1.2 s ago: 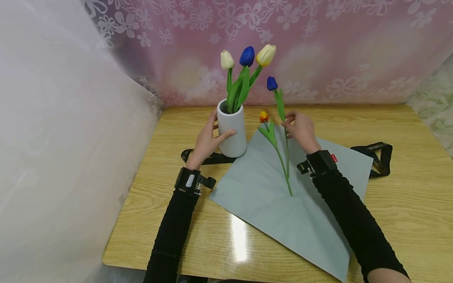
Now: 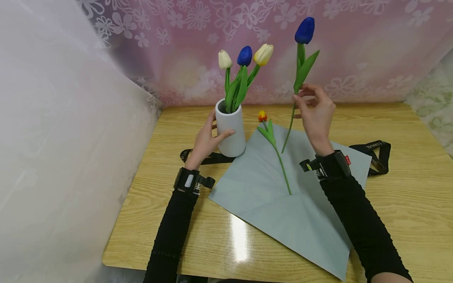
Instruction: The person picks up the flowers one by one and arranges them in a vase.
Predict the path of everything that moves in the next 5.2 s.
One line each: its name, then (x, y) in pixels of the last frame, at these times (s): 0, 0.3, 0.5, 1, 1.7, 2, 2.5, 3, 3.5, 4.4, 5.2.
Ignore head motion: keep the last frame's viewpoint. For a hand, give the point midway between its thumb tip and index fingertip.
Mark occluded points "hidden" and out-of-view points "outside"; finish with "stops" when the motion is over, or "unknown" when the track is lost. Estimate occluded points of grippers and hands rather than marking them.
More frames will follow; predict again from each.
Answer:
blue tulip: (297, 90) (304, 78) (305, 68) (290, 36) (229, 76) (222, 89) (219, 103) stops
right hand: (299, 91) (304, 80) (305, 69) (291, 38) (231, 75) (225, 90) (223, 100) (229, 95) (258, 86) (279, 125) (279, 152)

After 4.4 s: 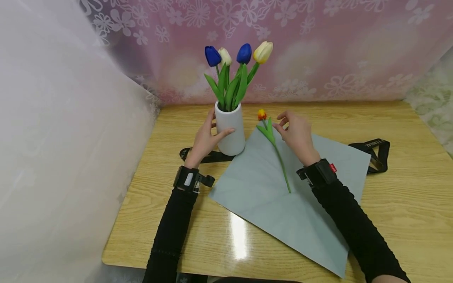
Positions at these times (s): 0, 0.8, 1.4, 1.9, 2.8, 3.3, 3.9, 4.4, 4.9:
orange-yellow tulip: (275, 145) (275, 147) (275, 145) (279, 139) (283, 122) (288, 104) (282, 68) (255, 47) (237, 51)
right hand: (279, 123) (279, 150) (279, 149) (282, 143) (286, 126) (291, 111) (283, 75) (258, 50) (239, 52)

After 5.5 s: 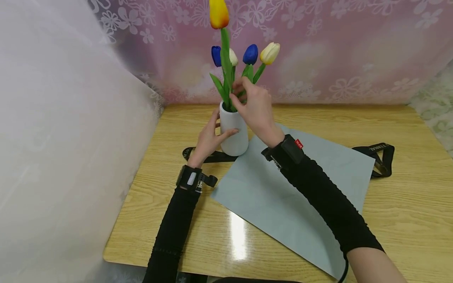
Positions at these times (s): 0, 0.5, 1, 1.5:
orange-yellow tulip: (229, 89) (228, 99) (226, 104) (225, 105)
right hand: (234, 92) (233, 97) (233, 101) unknown

